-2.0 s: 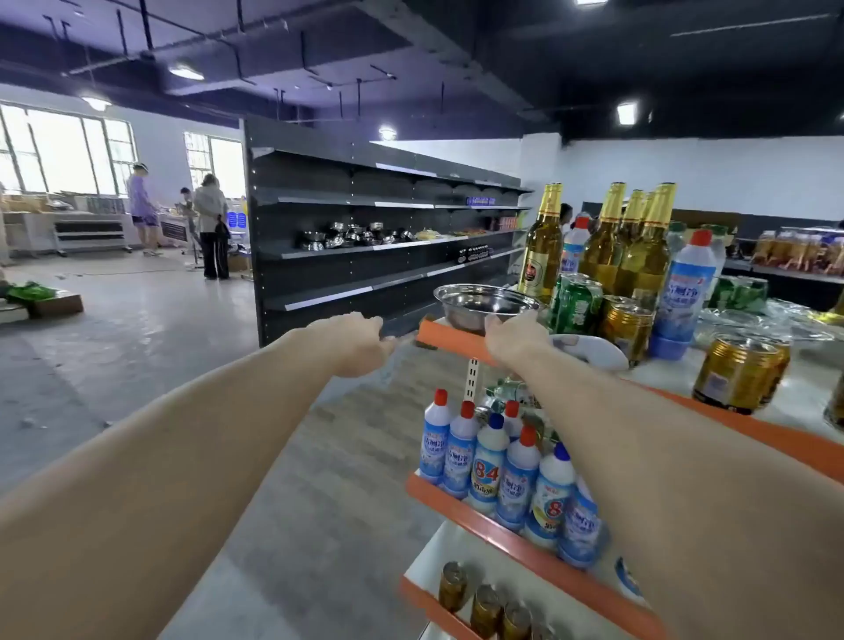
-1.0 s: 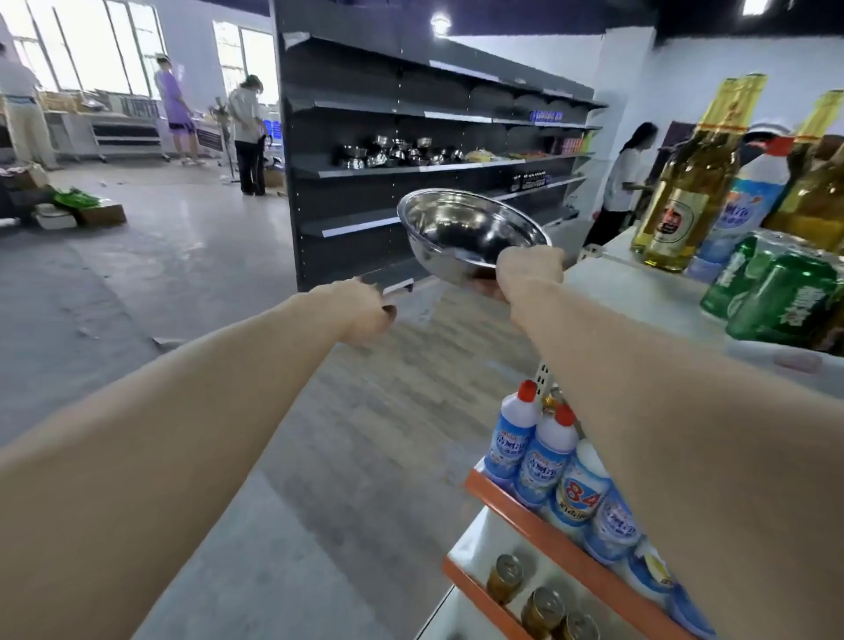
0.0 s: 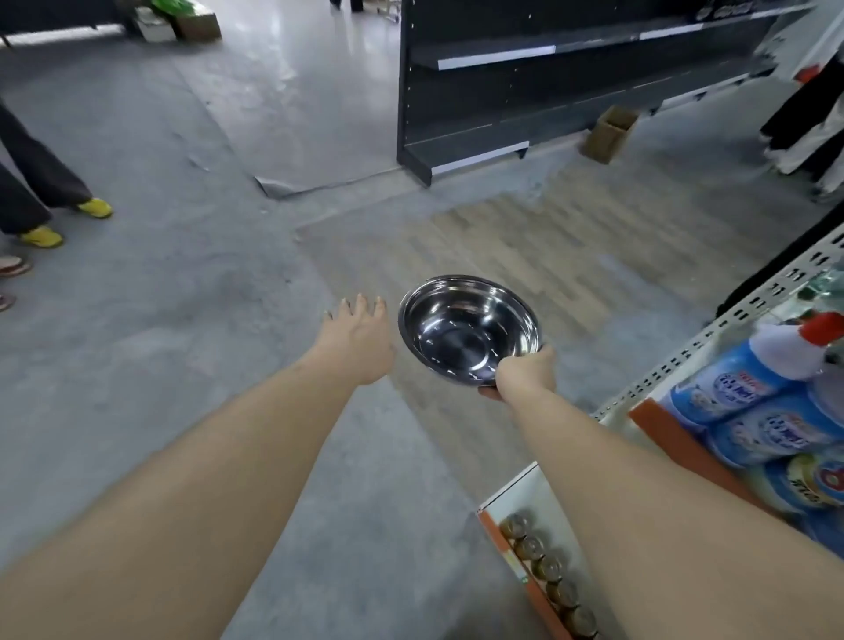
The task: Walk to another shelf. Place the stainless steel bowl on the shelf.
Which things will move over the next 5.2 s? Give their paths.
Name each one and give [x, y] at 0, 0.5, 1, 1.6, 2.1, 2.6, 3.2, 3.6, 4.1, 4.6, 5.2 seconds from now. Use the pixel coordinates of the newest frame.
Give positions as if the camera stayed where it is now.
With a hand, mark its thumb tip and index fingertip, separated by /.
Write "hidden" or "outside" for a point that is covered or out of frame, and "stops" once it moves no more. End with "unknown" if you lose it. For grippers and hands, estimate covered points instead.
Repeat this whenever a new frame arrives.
stainless steel bowl: [468, 329] [492, 212] [516, 149] [528, 76] [567, 40] [585, 17] outside outside outside outside outside
left hand: [386, 341]/[374, 297] [416, 233]/[405, 197] [462, 167]/[454, 150] [472, 92]/[468, 80] [520, 57]/[514, 49] [545, 31]/[539, 22] [550, 10]/[544, 1] outside outside outside outside
right hand: [501, 378]/[531, 343] [516, 262]/[542, 239] [534, 194]/[558, 184] [543, 116]/[561, 112] [580, 76]/[595, 72] [596, 48]/[606, 47] [599, 21]/[609, 19] [605, 9]/[615, 7] outside outside outside

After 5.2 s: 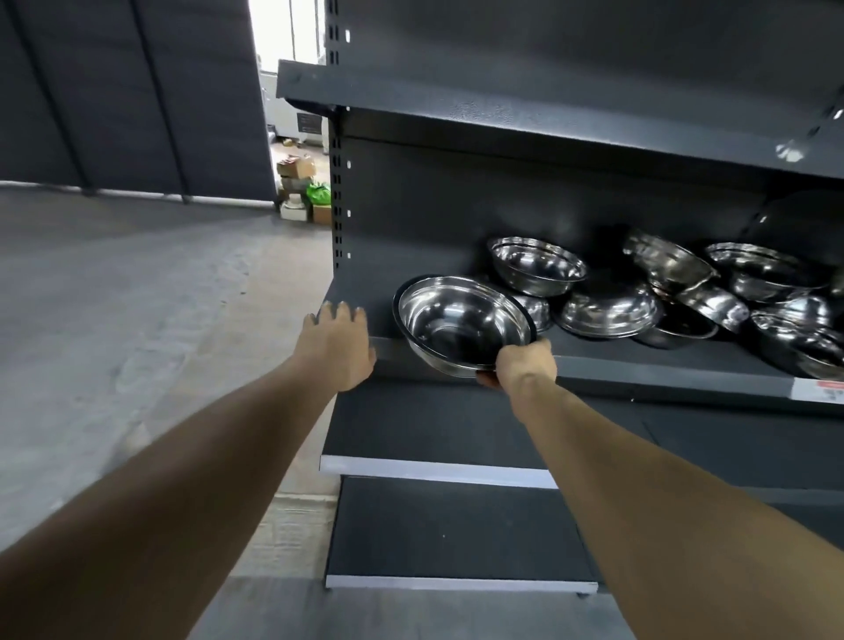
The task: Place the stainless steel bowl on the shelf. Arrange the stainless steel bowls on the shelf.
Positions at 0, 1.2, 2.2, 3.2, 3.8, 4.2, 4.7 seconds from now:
stainless steel bowl: [463, 325] [411, 280] [418, 291] stops
stainless steel bowl: [537, 265] [537, 265] [537, 265] [539, 262] [518, 242] [448, 245] [415, 278]
left hand: [369, 344]/[354, 309] [354, 301]/[341, 277] [397, 282]/[387, 259] [491, 277]/[476, 257] [454, 266]/[438, 249] [388, 261]/[371, 243] [357, 271]/[343, 264]
right hand: [514, 363]/[522, 344] [443, 301]/[460, 289] [492, 297]/[497, 306] [572, 272]/[574, 287] [549, 262]/[537, 276] [486, 266]/[475, 278] [452, 293]/[443, 306]

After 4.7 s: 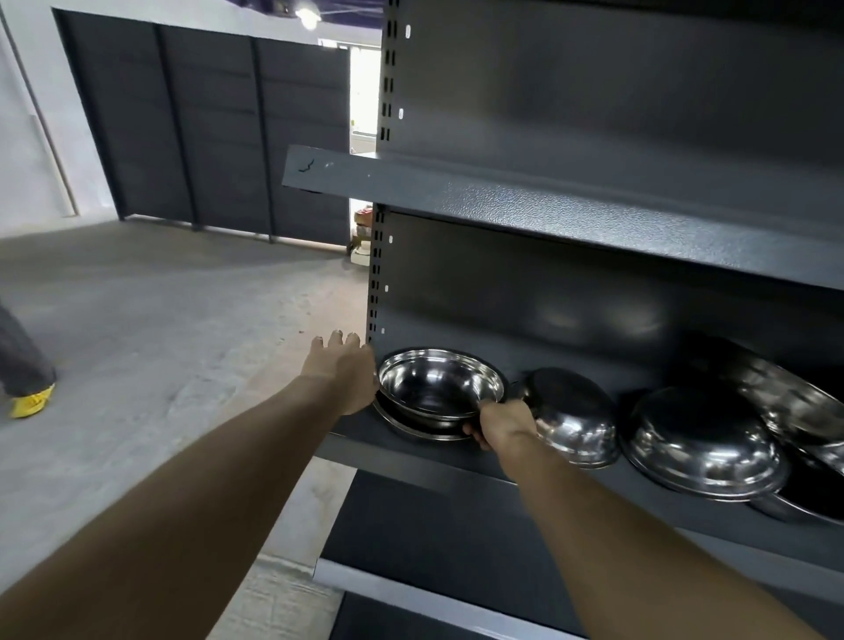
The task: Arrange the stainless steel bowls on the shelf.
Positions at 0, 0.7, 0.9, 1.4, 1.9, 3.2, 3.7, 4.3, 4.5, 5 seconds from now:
stainless steel bowl: [568, 417] [568, 417] [568, 417] [568, 417] [567, 415] [560, 394] [563, 375] [589, 355] [588, 367] [598, 371]
left hand: [371, 370]/[359, 357] [402, 375]/[394, 357] [418, 376]/[408, 356] [530, 391]/[513, 376] [549, 387]/[525, 375] [554, 357]/[536, 335] [548, 352]/[532, 318] [536, 299]/[515, 320] [535, 327]/[540, 343] [548, 336]/[521, 313]
right hand: [486, 405]/[472, 423] [479, 404]/[480, 430] [494, 398]/[490, 426] [603, 412]/[601, 425] [607, 411]/[606, 426] [594, 394]/[597, 415] [588, 380]/[604, 386] [697, 361]/[659, 374] [692, 354]/[659, 376] [672, 397]/[670, 387]

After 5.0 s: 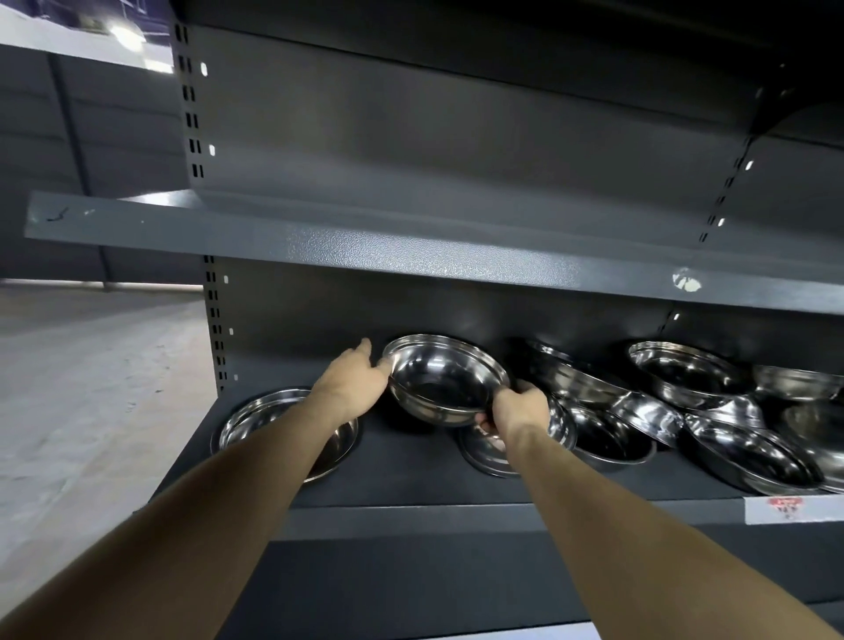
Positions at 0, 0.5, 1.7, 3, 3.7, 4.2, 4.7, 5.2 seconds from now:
stainless steel bowl: [444, 379] [430, 377] [305, 428] [257, 440] stops
stainless steel bowl: [576, 375] [576, 375] [576, 375] [576, 375] [588, 375] [595, 366] [574, 361] [470, 392]
left hand: [387, 357]/[365, 338] [335, 369]/[326, 335] [195, 416]/[185, 395] [510, 405]/[494, 383] [571, 351]/[537, 353] [567, 353]/[536, 353] [476, 358]/[450, 346] [378, 382]/[352, 375]
right hand: [499, 391]/[500, 382] [486, 390]/[492, 377] [345, 433]/[343, 422] [629, 412]/[613, 429] [627, 379]/[620, 398] [631, 379]/[621, 387] [616, 373]/[604, 379] [509, 395]/[504, 403]

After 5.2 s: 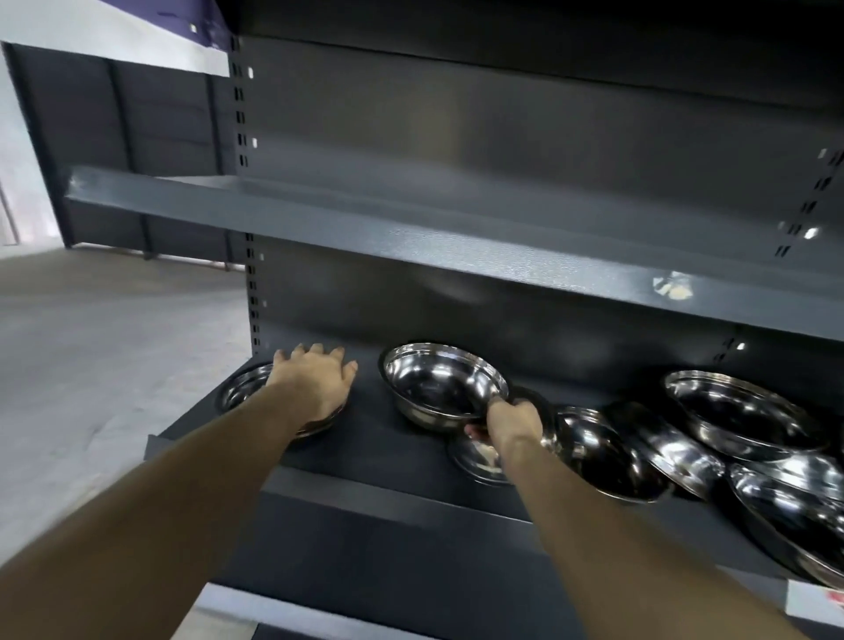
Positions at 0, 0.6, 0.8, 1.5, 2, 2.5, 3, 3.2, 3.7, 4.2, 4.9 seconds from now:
stainless steel bowl: [443, 385] [402, 405] [404, 407] [420, 421] stops
stainless steel bowl: [485, 449] [485, 449] [485, 449] [485, 449] [485, 449] [529, 426] [530, 424] [540, 411] [558, 377] [567, 383] [564, 398]
left hand: [349, 359]/[335, 351] [336, 365]/[322, 362] [347, 364]/[334, 358] [377, 370]/[362, 365] [464, 379]/[450, 373] [512, 386]/[498, 379] [518, 383]/[504, 390] [525, 371]/[513, 368] [520, 339]/[500, 339] [523, 316]/[506, 354] [535, 384]/[500, 344]
right hand: [492, 397]/[489, 406] [453, 423]/[451, 427] [457, 423]/[450, 428] [471, 435]/[469, 448] [561, 424]/[557, 442] [574, 425]/[583, 433] [555, 414]/[579, 419] [565, 408]/[598, 403] [583, 409]/[613, 372] [639, 387]/[623, 396] [613, 418]/[614, 418]

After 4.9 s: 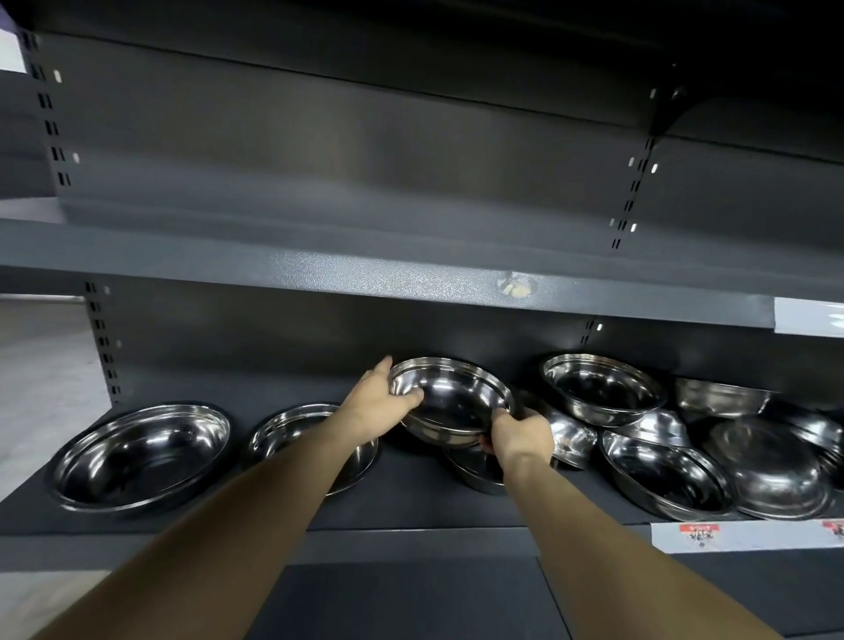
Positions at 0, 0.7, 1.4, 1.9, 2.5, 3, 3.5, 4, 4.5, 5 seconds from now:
stainless steel bowl: [450, 400] [333, 416] [311, 451] [320, 461] stops
stainless steel bowl: [603, 388] [603, 388] [603, 388] [603, 388] [603, 388] [601, 388] [591, 379] [454, 366] [321, 412] [323, 440]
left hand: [421, 391]/[387, 356] [219, 386]/[203, 372] [220, 415]/[206, 400] [347, 418]/[338, 407] [499, 423]/[481, 410] [570, 412]/[546, 381] [518, 401]/[495, 380] [360, 409]/[331, 385] [218, 442]/[182, 424] [222, 445]/[192, 427]
right hand: [495, 411]/[498, 410] [388, 430]/[381, 414] [364, 437]/[380, 438] [450, 438]/[459, 438] [602, 431]/[612, 447] [647, 395]/[652, 414] [633, 395]/[628, 398] [500, 382]/[492, 384] [373, 424]/[368, 417] [370, 445]/[356, 441]

